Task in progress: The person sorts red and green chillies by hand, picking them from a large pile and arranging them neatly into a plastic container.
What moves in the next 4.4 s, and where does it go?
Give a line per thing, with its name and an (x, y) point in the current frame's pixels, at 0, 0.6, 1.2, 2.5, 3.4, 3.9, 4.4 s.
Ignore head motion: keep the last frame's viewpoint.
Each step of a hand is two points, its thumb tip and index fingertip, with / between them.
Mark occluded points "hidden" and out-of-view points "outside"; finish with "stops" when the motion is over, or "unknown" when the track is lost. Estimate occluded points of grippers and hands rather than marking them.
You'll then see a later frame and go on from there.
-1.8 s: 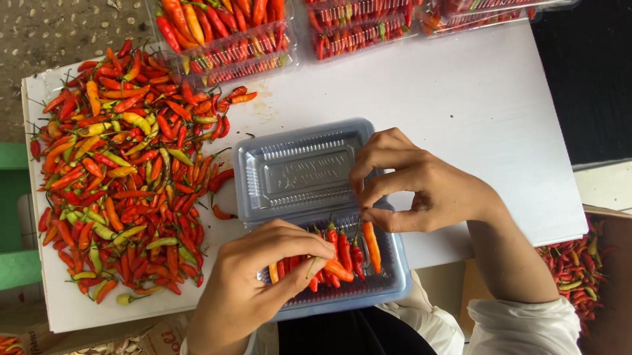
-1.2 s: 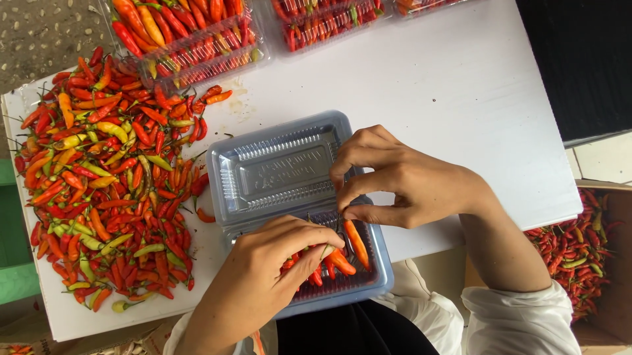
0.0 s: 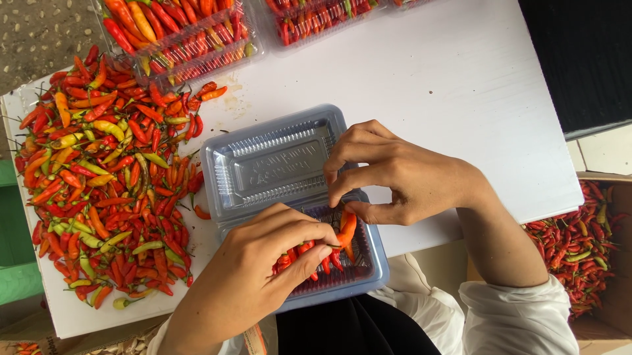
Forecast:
long orange chilli: (347, 229) (339, 229) (342, 234) (356, 252) stops
plump orange chilli: (347, 248) (349, 260) (349, 264) (343, 250) (338, 249) (329, 244) (329, 244)
left hand: (327, 250)/(335, 241) (327, 253)/(349, 252) (338, 266)/(348, 263) (318, 241)/(352, 233) (324, 246)/(333, 235) (215, 290)/(214, 281) (94, 281)/(88, 270)
right hand: (346, 210)/(332, 210) (338, 217)/(329, 219) (338, 219)/(329, 218) (340, 216)/(340, 217) (336, 222)/(326, 215) (336, 217)/(323, 211) (230, 236)/(216, 230)

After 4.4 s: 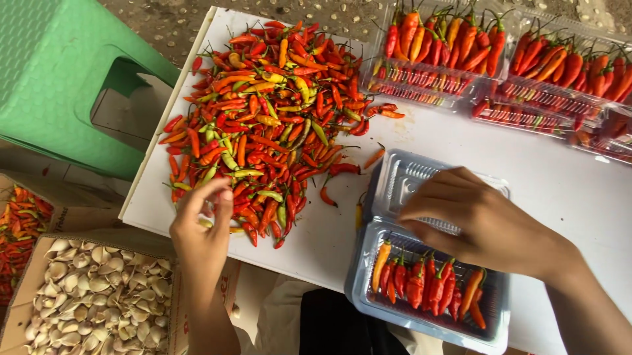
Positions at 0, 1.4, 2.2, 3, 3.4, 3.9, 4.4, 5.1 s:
plump orange chilli: (470, 291) (470, 291) (470, 291) (470, 291) (470, 291) (470, 291) (493, 300) (507, 299)
yellow-green chilli: hidden hidden (474, 248) (498, 300) (509, 303) (506, 302) (506, 307) (506, 307)
wrinkled red chilli: hidden hidden (395, 230) (478, 296) (474, 297) (478, 297) (478, 306) (481, 290)
left hand: (228, 197)/(227, 184) (266, 189)/(271, 171) (389, 227)/(389, 218) (472, 286)/(479, 283) (481, 283)/(485, 277) (485, 278)/(487, 269) (490, 294)/(496, 289) (457, 262)/(458, 252)
right hand: (410, 238)/(399, 226) (333, 166)/(330, 156) (505, 245)/(485, 241) (504, 288)/(492, 293) (519, 285)/(498, 288) (508, 286)/(496, 276) (513, 282)/(497, 271) (492, 274)/(476, 273)

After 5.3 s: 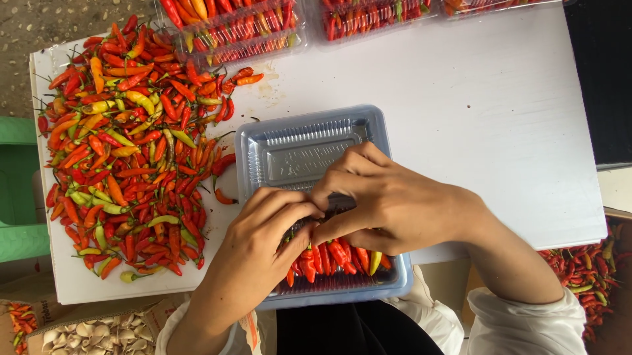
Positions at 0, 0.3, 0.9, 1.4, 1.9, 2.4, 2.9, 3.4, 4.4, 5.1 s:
wrinkled red chilli: (338, 252) (341, 251) (351, 256) (348, 253) (349, 257) stops
left hand: (313, 225)/(318, 215) (313, 227)/(316, 212) (321, 229)/(320, 215) (302, 234)/(308, 213) (309, 260)/(306, 235) (288, 260)/(313, 243) (303, 254)/(309, 245) (327, 245)/(334, 245) (264, 217)/(267, 207) (113, 240)/(110, 223)
right hand: (330, 238)/(311, 242) (331, 227)/(325, 233) (352, 229)/(346, 236) (350, 229)/(348, 235) (347, 246)/(346, 246) (354, 242)/(347, 250) (348, 242)/(333, 243) (348, 242)/(337, 241) (341, 233)/(327, 226) (315, 208)/(302, 204)

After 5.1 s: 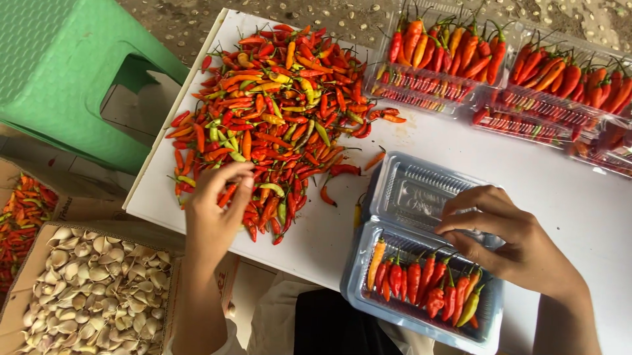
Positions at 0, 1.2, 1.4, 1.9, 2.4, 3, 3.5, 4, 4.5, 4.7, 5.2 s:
slim red chilli: hidden hidden hidden hidden (375, 186) (417, 255) (400, 251) (393, 238) stops
orange-red chilli: hidden hidden hidden hidden (369, 227) (391, 251) (390, 223) (392, 225) (385, 237) (385, 236) (384, 247)
left hand: (248, 183)/(247, 168) (232, 177)/(249, 165) (239, 174)/(246, 165) (278, 184)/(281, 176) (381, 218)/(383, 209) (410, 241)/(415, 239) (404, 206)/(404, 206) (403, 208)/(405, 207) (402, 221)/(407, 217) (400, 221)/(404, 216) (396, 228)/(395, 223)
right hand: (449, 242)/(436, 235) (282, 162)/(280, 166) (278, 168)/(283, 167) (303, 168)/(307, 163) (396, 203)/(397, 188) (440, 255)/(432, 235) (420, 232)/(420, 240) (409, 230)/(407, 238) (416, 215)/(401, 208) (409, 213)/(404, 212) (402, 217)/(397, 220)

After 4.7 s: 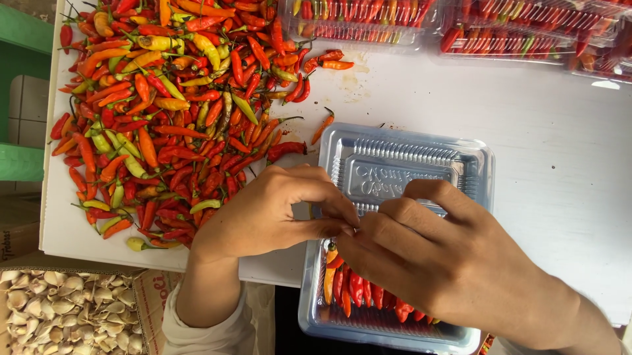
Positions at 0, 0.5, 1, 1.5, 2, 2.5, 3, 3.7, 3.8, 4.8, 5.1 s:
orange-red chilli: (333, 252) (333, 266) (338, 286) (327, 297) (326, 293) (329, 292) stops
left hand: (348, 230)/(353, 223) (344, 242)/(343, 233) (339, 248)/(339, 237) (324, 173)/(335, 176) (330, 171)/(344, 175) (329, 172)/(342, 174) (167, 83)/(174, 73) (222, 100)/(220, 91) (186, 92)/(190, 85) (159, 186)/(158, 174) (217, 209)/(212, 204)
right hand: (350, 234)/(342, 234) (342, 239)/(335, 245) (341, 249)/(327, 251) (332, 255)/(327, 258) (335, 252)/(334, 260) (336, 247)/(339, 258) (336, 239)/(342, 257) (351, 252)/(343, 244) (355, 254)/(344, 244) (306, 260)/(289, 251) (252, 186)/(245, 188)

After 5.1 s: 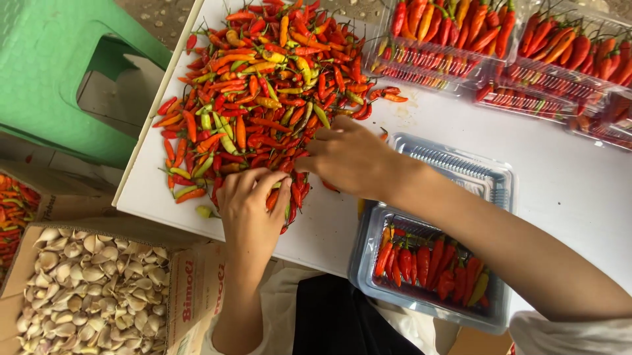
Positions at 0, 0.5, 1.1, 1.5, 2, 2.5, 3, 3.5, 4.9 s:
glossy red chilli: hidden hidden (403, 185) (444, 227) (440, 238) (441, 245) (435, 255) (445, 255) (436, 254)
small red chilli: hidden hidden hidden (385, 205) (414, 254) (434, 250) (427, 247) (414, 240) (417, 256)
left hand: (287, 183)/(284, 178) (297, 194)/(292, 186) (308, 180)/(307, 174) (375, 207)/(378, 205) (409, 230)/(414, 229) (432, 230)/(439, 230) (423, 227)/(433, 221) (405, 223)/(415, 217) (415, 248)/(422, 234)
right hand: (319, 170)/(313, 171) (310, 158)/(300, 168) (422, 191)/(416, 175) (468, 224)/(454, 212) (463, 236)/(448, 231) (454, 240)/(439, 229) (432, 239)/(426, 230) (445, 237)/(434, 225) (432, 238)/(425, 225)

